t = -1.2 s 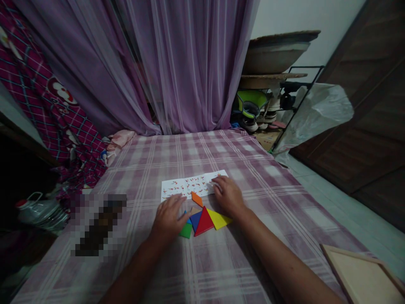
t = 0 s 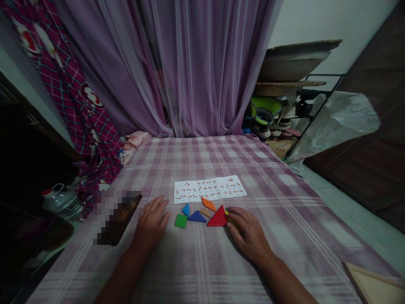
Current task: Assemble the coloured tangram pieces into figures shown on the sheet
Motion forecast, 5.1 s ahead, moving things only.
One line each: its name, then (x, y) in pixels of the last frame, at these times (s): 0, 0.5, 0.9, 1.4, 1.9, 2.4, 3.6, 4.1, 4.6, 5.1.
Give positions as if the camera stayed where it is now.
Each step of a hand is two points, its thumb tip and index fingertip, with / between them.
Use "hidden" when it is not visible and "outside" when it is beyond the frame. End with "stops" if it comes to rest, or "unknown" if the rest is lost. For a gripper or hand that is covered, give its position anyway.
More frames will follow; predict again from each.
smartphone: (120, 219) (122, 214) (119, 216) (107, 227) (118, 214) (115, 221) stops
large yellow triangle: (227, 213) (247, 215) stops
large red triangle: (218, 218) (219, 218) (219, 218) (219, 218) (219, 218) (216, 223) (232, 212) stops
left hand: (165, 213)/(167, 202) (132, 216)/(120, 208) (130, 213)/(120, 204) (102, 211)/(128, 208) (129, 212)/(121, 206) (181, 218)/(179, 202) (190, 214)/(190, 209) (179, 207)/(179, 201) (177, 203)/(180, 202) (171, 201)/(175, 201)
right hand: (229, 223)/(225, 216) (232, 220)/(228, 217) (234, 220)/(229, 216) (234, 220)/(229, 215) (234, 220)/(227, 214) (218, 228)/(213, 216) (243, 195)/(240, 190) (245, 192)/(245, 184) (246, 192)/(246, 185) (238, 212)/(231, 207)

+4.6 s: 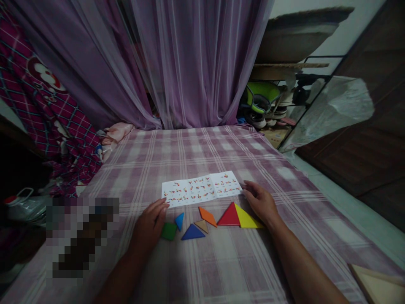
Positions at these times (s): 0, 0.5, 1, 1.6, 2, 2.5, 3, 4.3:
large yellow triangle: (246, 219) (246, 219) (246, 219) (246, 219) (246, 219) (239, 221) (244, 240) (217, 242)
large red triangle: (230, 217) (230, 217) (230, 217) (230, 217) (230, 217) (227, 218) (203, 237) (190, 256)
orange parallelogram: (208, 216) (208, 216) (208, 216) (208, 216) (208, 216) (208, 216) (197, 213) (185, 222)
small light blue triangle: (180, 220) (180, 220) (178, 221) (178, 217) (178, 217) (178, 216) hidden (166, 227)
left hand: (164, 210)/(169, 206) (157, 207)/(163, 205) (158, 206)/(163, 204) (158, 206)/(163, 205) (159, 205)/(163, 204) (178, 221)/(179, 209) (203, 248)/(202, 218) (188, 256)/(193, 230)
right hand: (243, 189)/(242, 182) (235, 217)/(227, 210) (179, 229)/(180, 219) (178, 222)/(180, 218) (194, 216)/(193, 209) (237, 226)/(232, 212) (215, 238)/(204, 226) (223, 252)/(218, 235)

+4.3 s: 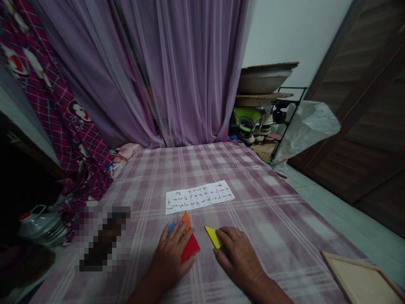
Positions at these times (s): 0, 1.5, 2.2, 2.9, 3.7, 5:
large yellow triangle: (213, 236) (221, 237) (223, 238) (221, 244) stops
large red triangle: (191, 247) (191, 250) (194, 249) (193, 250) (194, 249) (201, 251)
left hand: (190, 254)/(194, 230) (192, 252)/(193, 229) (192, 252)/(193, 229) (191, 252)/(193, 230) (192, 252)/(193, 229) (191, 260)/(196, 244)
right hand: (219, 248)/(215, 234) (230, 243)/(226, 229) (226, 248)/(225, 226) (225, 253)/(221, 234) stops

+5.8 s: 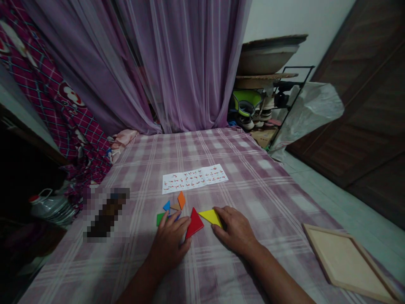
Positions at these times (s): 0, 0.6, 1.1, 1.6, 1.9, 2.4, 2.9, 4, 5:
large red triangle: (195, 224) (199, 227) (202, 228) (202, 227) (202, 226) (199, 221) stops
left hand: (187, 237)/(193, 221) (188, 244)/(196, 229) (188, 246)/(199, 230) (200, 244)/(203, 229) (198, 241)/(203, 224) (194, 236)/(203, 222) (195, 236)/(202, 222) (172, 226)/(176, 213) (160, 223)/(161, 214)
right hand: (216, 226)/(213, 210) (220, 232)/(213, 210) (221, 234)/(213, 210) (221, 234)/(213, 214) (220, 234)/(211, 210) (219, 233)/(212, 214) (220, 233)/(211, 213) (220, 216)/(215, 211) (221, 199)/(217, 198)

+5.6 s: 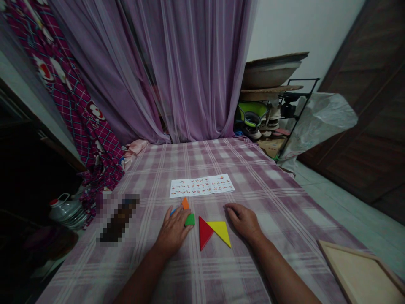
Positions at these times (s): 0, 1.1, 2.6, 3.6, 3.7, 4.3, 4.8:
left hand: (189, 224)/(191, 213) (191, 225)/(196, 212) (173, 232)/(174, 218) (171, 228)/(171, 217) (171, 228)/(171, 217) (178, 223)/(181, 212) (177, 222)/(181, 218)

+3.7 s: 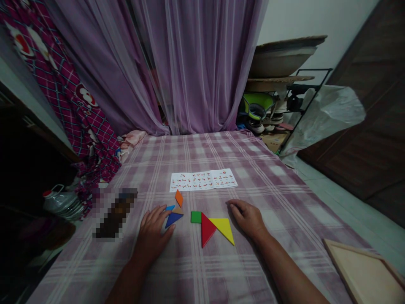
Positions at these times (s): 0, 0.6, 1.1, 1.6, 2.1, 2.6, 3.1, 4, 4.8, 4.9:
small brown triangle: (178, 210) (180, 212) (181, 219) (182, 238) (181, 239) (183, 237) (186, 238) (184, 239) (208, 260) (209, 260)
left hand: (171, 225)/(171, 214) (178, 219)/(181, 208) (177, 219)/(181, 215) (177, 241)/(182, 234) (176, 241)/(177, 238) (177, 239)/(178, 236) (178, 238)/(182, 232) (179, 243)/(183, 236) (206, 265)/(206, 263) (206, 264)/(205, 264)

